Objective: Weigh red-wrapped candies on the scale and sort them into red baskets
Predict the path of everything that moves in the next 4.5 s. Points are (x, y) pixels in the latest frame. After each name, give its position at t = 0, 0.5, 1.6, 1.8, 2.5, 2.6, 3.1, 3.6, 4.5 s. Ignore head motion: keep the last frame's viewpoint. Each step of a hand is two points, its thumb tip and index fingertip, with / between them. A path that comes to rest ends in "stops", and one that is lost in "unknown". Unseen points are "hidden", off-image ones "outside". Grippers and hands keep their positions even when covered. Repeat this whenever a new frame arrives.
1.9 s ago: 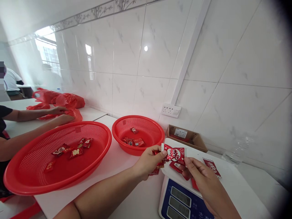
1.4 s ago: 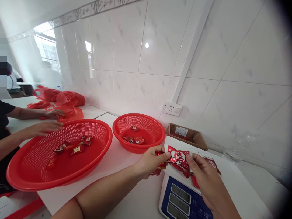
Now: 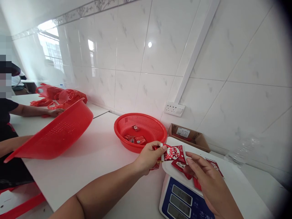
large red packet with white round logo: (173, 153) (174, 154) (174, 154) (178, 164) (178, 161) stops
red packet with black character: (156, 163) (156, 164) (156, 164) (158, 170) stops
left hand: (169, 145)/(166, 150) (170, 145)/(167, 151) (171, 146)/(166, 152) (175, 153)/(168, 158) (177, 155)/(174, 160) stops
right hand: (187, 157)/(183, 152) (185, 157)/(187, 149) (187, 156)/(186, 149) (184, 158)/(183, 163) (184, 158)/(181, 163) (183, 159)/(184, 169) (182, 159)/(190, 173) (180, 158)/(179, 169) (181, 157)/(186, 174)

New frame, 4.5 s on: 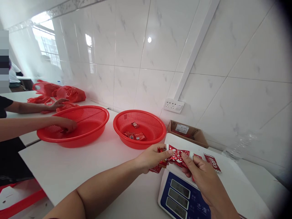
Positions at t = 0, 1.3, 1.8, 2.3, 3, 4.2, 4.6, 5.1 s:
large red packet with white round logo: (178, 156) (176, 155) (179, 156) (181, 158) (182, 159) (178, 153) (177, 151) (173, 146)
small red candy with yellow lettering: hidden hidden hidden hidden hidden (163, 159) (162, 158) (159, 153)
left hand: (178, 149)/(174, 155) (176, 152)/(172, 154) (177, 155)/(174, 154) (177, 154)/(172, 156) (177, 155)/(172, 155) (172, 147)/(170, 151) (170, 145)/(167, 149) (167, 143)/(164, 146)
right hand: (180, 152)/(185, 169) (177, 155)/(176, 162) (179, 153)/(176, 152) (177, 155)/(172, 153) (177, 156)/(173, 157) (183, 152)/(177, 157) (186, 149)/(181, 149) (180, 150)/(177, 152)

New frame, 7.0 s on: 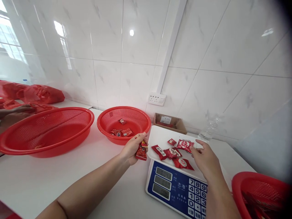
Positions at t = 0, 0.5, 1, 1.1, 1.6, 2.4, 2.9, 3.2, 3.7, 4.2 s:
small red candy with yellow lettering: (144, 145) (145, 145) (144, 144) (144, 145) (145, 144) (152, 143) (151, 145) (155, 142) (150, 143) (152, 139)
red packet with black character: (141, 153) (141, 153) (141, 153) (141, 154) (143, 152) (140, 155) (139, 155) (140, 148) (138, 144) (140, 143)
dark red candy with white oval label: (172, 153) (172, 153) (167, 151) (167, 151) (165, 148) hidden hidden hidden hidden hidden
left hand: (146, 133)/(146, 137) (147, 133)/(146, 138) (146, 133)/(146, 137) (146, 133)/(146, 137) (148, 139)/(147, 136) (151, 135)/(151, 138) (151, 135)/(149, 141) (143, 134)/(147, 134) (139, 134)/(143, 121) (142, 132)/(144, 124)
right hand: (191, 146)/(194, 141) (187, 149)/(186, 146) (174, 151)/(172, 149) (174, 150)/(172, 149) (171, 145)/(170, 146) (155, 145)/(154, 150) (152, 147)/(151, 151) (154, 146)/(155, 148) (149, 149)/(151, 146) (152, 145)/(155, 144)

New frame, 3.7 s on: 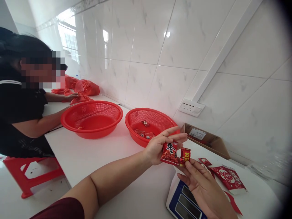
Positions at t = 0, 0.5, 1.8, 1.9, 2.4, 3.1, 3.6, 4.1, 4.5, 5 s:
small red candy with yellow lettering: (185, 156) (189, 153) (193, 153) (194, 152) (204, 152) (204, 153) (193, 151) (187, 153) (184, 152) (186, 157)
red packet with black character: (170, 152) (172, 152) (175, 151) (175, 150) (182, 149) (183, 148) (178, 147) (183, 146) (179, 143) (182, 147)
red candy with round white label: (233, 203) (233, 203) (233, 203) (233, 203) (233, 203) (233, 203) (233, 203) (233, 203) (226, 194) (226, 186)
left hand: (173, 142)/(179, 129) (177, 141)/(180, 133) (180, 137)/(176, 143) (179, 137)/(178, 143) (176, 135)/(183, 143) (187, 149)/(185, 145) (183, 144)/(183, 144) (187, 144)/(187, 148) (186, 143)/(185, 145) (189, 148)/(188, 149)
right hand: (185, 163)/(185, 160) (189, 160)/(191, 159) (192, 159)/(193, 158) (192, 158)/(194, 158) (201, 157)/(202, 157) (202, 157)/(204, 156) (194, 157)/(191, 153) (189, 156)/(184, 160) (226, 188)/(218, 173) (222, 188)/(214, 176)

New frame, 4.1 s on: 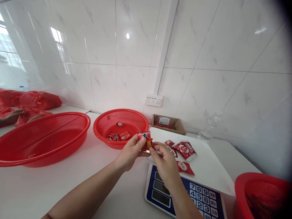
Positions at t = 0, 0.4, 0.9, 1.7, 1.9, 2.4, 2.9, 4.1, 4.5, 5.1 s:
small red candy with yellow lettering: (149, 144) (146, 144) (148, 148) (145, 147) (143, 145) (141, 143) (141, 143) (143, 145) stops
red packet with black character: (144, 139) (141, 137) (144, 140) (140, 140) (138, 138) (136, 137) (136, 137) (138, 138) stops
red candy with round white label: (184, 167) (181, 166) (181, 159) (156, 145) (152, 146) (151, 146) (150, 146) (151, 149) (164, 155) (181, 162)
left hand: (146, 136)/(149, 139) (145, 136)/(146, 137) (148, 139)/(150, 140) (146, 138)/(146, 138) (143, 135)/(144, 137) (141, 134)/(142, 136) (141, 134)/(143, 136) (143, 135)/(145, 136) stops
right hand: (150, 147)/(148, 151) (182, 161)/(177, 150) (181, 162)/(176, 154) (161, 143)/(161, 140) (158, 144)/(159, 142) (156, 145)/(158, 142) (157, 144)/(159, 142) (157, 145)/(158, 146) unknown

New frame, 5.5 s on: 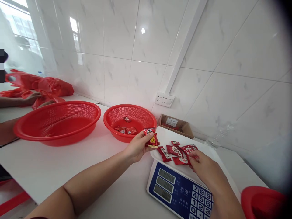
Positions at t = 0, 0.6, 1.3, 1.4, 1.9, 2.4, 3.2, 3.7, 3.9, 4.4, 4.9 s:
large red packet with white round logo: (189, 150) (189, 150) (189, 150) (189, 149) (189, 152) (190, 161) stops
red candy with round white label: (182, 161) (178, 161) (171, 157) stops
dark red packet with white patterned ends: hidden hidden hidden hidden (194, 147) (195, 150) (188, 150) (187, 149) (189, 146) stops
right hand: (190, 157)/(188, 158) (184, 156)/(181, 154) (177, 152)/(175, 151) (183, 150)/(181, 148) (191, 156)/(188, 150) (203, 154)/(195, 148) (194, 148)/(190, 155) (188, 149)/(187, 156) (191, 149)/(188, 150) (194, 150)/(193, 146) (194, 151)/(192, 146)

